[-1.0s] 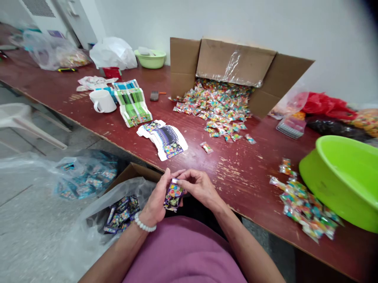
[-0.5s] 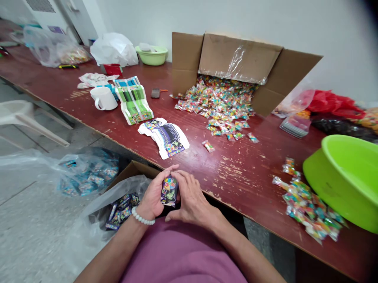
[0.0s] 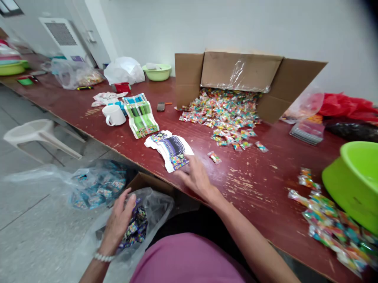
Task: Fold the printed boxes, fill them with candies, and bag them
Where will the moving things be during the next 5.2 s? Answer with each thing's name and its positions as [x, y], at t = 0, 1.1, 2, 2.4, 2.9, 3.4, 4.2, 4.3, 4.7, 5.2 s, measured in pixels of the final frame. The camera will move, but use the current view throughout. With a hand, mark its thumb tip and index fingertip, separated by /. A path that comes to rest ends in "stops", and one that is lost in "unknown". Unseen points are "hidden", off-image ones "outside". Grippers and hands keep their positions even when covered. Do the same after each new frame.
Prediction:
purple printed candy box: [179, 160] [179, 162] [174, 198] [174, 188] [178, 191] [179, 204] [181, 204] [181, 202] [183, 202] [175, 220]
left hand: [133, 195]/[129, 188] [169, 171]/[167, 168] [184, 209]/[193, 199] [190, 188]/[188, 188] [185, 189]/[178, 172] [183, 193]/[180, 184] [176, 183]/[189, 207] [176, 183]/[189, 206] [181, 182]/[191, 184] [177, 224]/[177, 213]
right hand: [175, 176]/[181, 157] [185, 161]/[193, 156] [184, 168]/[181, 166] [184, 179]/[185, 186] [187, 177]/[187, 172] [185, 182]/[185, 181] [184, 185]/[187, 187] [185, 183]/[188, 187] [187, 187]/[184, 189] [213, 163]/[215, 163]

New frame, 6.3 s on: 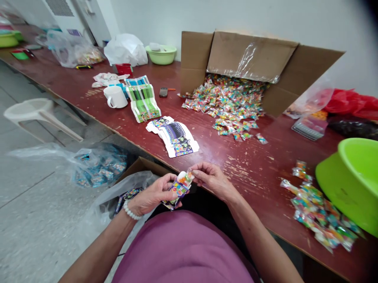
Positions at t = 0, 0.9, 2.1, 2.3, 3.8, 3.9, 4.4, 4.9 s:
purple printed candy box: [177, 193] [182, 192] [184, 185] [184, 183] [194, 183] [195, 182] [193, 194] [187, 190]
colorful wrapped candy packet: [188, 178] [225, 169] hidden hidden hidden hidden hidden hidden
colorful wrapped candy packet: [261, 138] [261, 138] [253, 144] [246, 156] [201, 182] [200, 181] hidden hidden
left hand: [181, 195]/[183, 184] [189, 193]/[191, 185] unknown
right hand: [191, 171]/[190, 172] [236, 164]/[234, 165] [251, 145]/[254, 144] [243, 156]/[246, 153] [208, 179]/[204, 176] [213, 174]/[211, 171] [200, 179]/[201, 173] [194, 183]/[194, 177]

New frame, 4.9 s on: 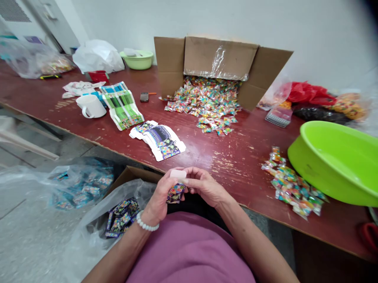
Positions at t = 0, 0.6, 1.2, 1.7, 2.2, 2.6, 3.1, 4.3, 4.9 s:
purple printed candy box: [169, 148] [169, 148] [169, 148] [168, 148] [169, 147] [170, 149] [178, 185] [181, 182] [174, 187]
left hand: [180, 177]/[184, 171] [174, 170]/[188, 173] [170, 174]/[175, 173] [138, 179]/[133, 170] [162, 152]/[158, 142] [165, 154]/[162, 155] [180, 187]/[189, 182] [178, 174]/[177, 168] [172, 168]/[182, 169]
right hand: [181, 182]/[181, 177] [181, 181]/[181, 182] [167, 203]/[169, 181] [176, 149]/[183, 143] [182, 146]/[184, 149] [188, 143]/[189, 141] [180, 163]/[177, 162] [184, 164]/[184, 170] [181, 171]/[179, 174]

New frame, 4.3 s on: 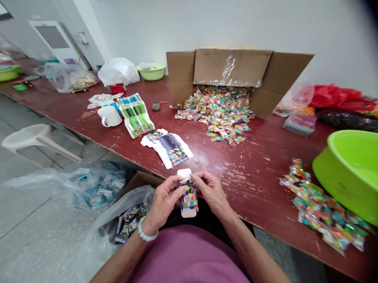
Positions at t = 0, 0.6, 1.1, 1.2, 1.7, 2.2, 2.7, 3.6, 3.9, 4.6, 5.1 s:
purple printed candy box: [188, 195] [181, 201] [182, 196] [182, 196] [181, 197] [178, 212] [168, 195] [178, 197] stops
colorful wrapped candy packet: hidden hidden hidden hidden hidden [211, 145] [208, 156] hidden hidden hidden hidden
left hand: [186, 187]/[185, 180] [180, 180]/[191, 181] [177, 176]/[194, 188] [179, 176]/[193, 190] [181, 176]/[189, 176] [177, 206]/[177, 203] [173, 194]/[176, 187] [180, 185]/[185, 185] [175, 178]/[187, 185] [174, 175]/[189, 177] [175, 179]/[182, 172]
right hand: [192, 177]/[192, 182] [189, 184]/[186, 187] [186, 180]/[188, 182] [186, 180]/[187, 183] [185, 183]/[185, 187] [213, 146]/[209, 146] [207, 157]/[210, 157] [187, 184]/[182, 184] [187, 182]/[188, 174] [178, 188]/[181, 189] [171, 220]/[172, 186]

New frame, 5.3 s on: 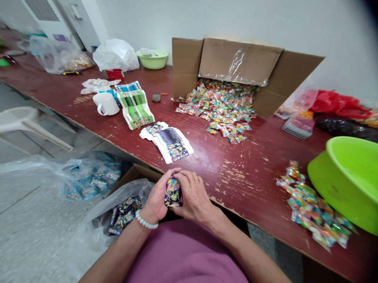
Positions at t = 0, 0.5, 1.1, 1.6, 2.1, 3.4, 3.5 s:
purple printed candy box: [172, 193] [135, 202] hidden hidden hidden hidden hidden
purple printed candy box: [177, 151] [177, 151] [178, 154] [180, 193] [179, 178] [180, 194] [180, 195]
left hand: [173, 172]/[180, 170] [134, 184]/[134, 180] [150, 170]/[147, 160] [180, 199]/[194, 197] [186, 185]/[187, 182] [179, 176]/[188, 175] [180, 175]/[190, 179]
right hand: [173, 206]/[172, 177] [183, 153]/[191, 145] [193, 153]/[195, 156] [189, 170]/[187, 170] [186, 174]/[186, 177] [187, 179]/[188, 182] [186, 178]/[187, 178]

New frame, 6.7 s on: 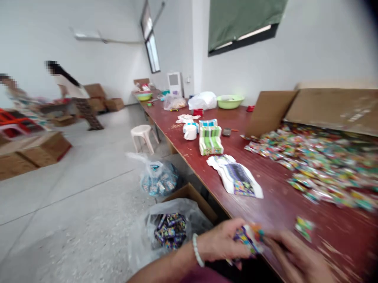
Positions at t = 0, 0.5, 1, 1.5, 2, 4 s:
purple printed candy box: [247, 240] [247, 232] [247, 239] [247, 245] [248, 242] [202, 214]
left hand: [261, 263]/[258, 239] [263, 241]/[260, 230] [249, 215]/[259, 230] [250, 215]/[261, 236] [256, 222]/[257, 227] [205, 199]/[208, 198]

